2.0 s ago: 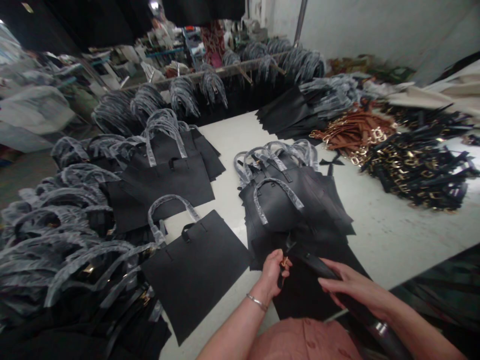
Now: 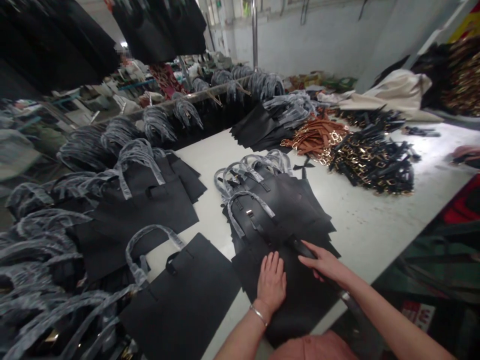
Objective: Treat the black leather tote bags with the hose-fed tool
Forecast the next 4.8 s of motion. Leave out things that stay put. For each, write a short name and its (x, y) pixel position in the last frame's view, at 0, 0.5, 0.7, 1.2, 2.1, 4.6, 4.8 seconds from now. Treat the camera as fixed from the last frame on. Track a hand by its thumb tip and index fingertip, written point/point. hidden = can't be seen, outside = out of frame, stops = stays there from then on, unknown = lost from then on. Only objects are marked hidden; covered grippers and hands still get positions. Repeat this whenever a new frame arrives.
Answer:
black hose-fed nozzle tool: (309, 257) (293, 248) (293, 256) (287, 261) (264, 255) (356, 279) (353, 269)
black leather tote bag: hidden hidden hidden hidden hidden (280, 228) (283, 239)
left hand: (283, 276)/(285, 260) (286, 275)/(283, 260) (286, 280)/(289, 269) (290, 283)/(293, 277) (290, 284)/(297, 277) (260, 209)/(253, 198) (264, 221)/(257, 209)
right hand: (298, 256)/(299, 241) (287, 254)/(290, 236) (288, 265)/(287, 245) (283, 267)/(282, 251) (258, 261)/(257, 240) (360, 295)/(360, 277) (354, 278)/(358, 265)

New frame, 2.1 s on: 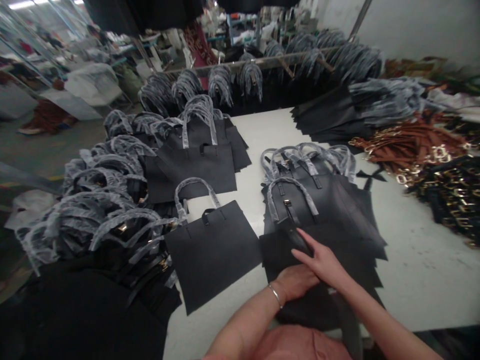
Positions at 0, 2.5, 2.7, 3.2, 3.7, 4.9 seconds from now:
black hose-fed nozzle tool: (303, 246) (401, 318) (404, 308) (379, 273) (393, 274) (332, 263)
black leather tote bag: hidden (325, 228) (326, 240) (322, 281) stops
left hand: (314, 283)/(323, 281) (305, 201)/(300, 187) (305, 215)/(302, 200) (313, 262)/(320, 249) (317, 266)/(322, 253) (310, 277)/(317, 269)
right hand: (296, 249)/(297, 229) (405, 336)/(404, 318) (406, 317)/(409, 306) (372, 268)/(372, 260) (375, 250)/(368, 248) (327, 262)/(325, 251)

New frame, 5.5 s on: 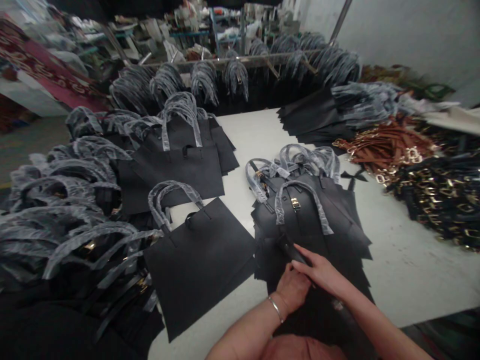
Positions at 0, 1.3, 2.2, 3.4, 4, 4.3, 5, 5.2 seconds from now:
black hose-fed nozzle tool: (295, 255) (295, 247) (401, 301) (329, 276) (305, 261) (298, 261) (277, 255) (283, 260)
black leather tote bag: (311, 282) (311, 282) (338, 285) (300, 279) stops
right hand: (295, 263)/(291, 246) (291, 252)/(292, 234) (407, 310)/(399, 293) (327, 277)/(322, 261) (301, 262)/(299, 248) (294, 264)/(291, 247) (277, 263)/(276, 246) (278, 264)/(277, 247)

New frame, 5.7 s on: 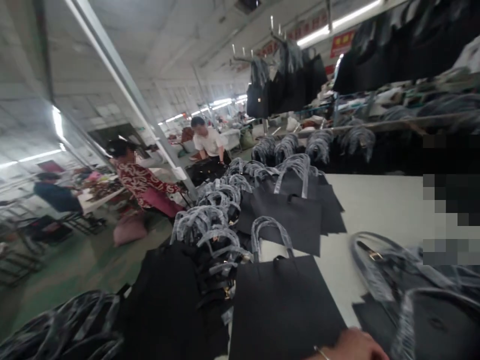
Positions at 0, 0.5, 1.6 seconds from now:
black leather tote bag: (420, 350) outside outside

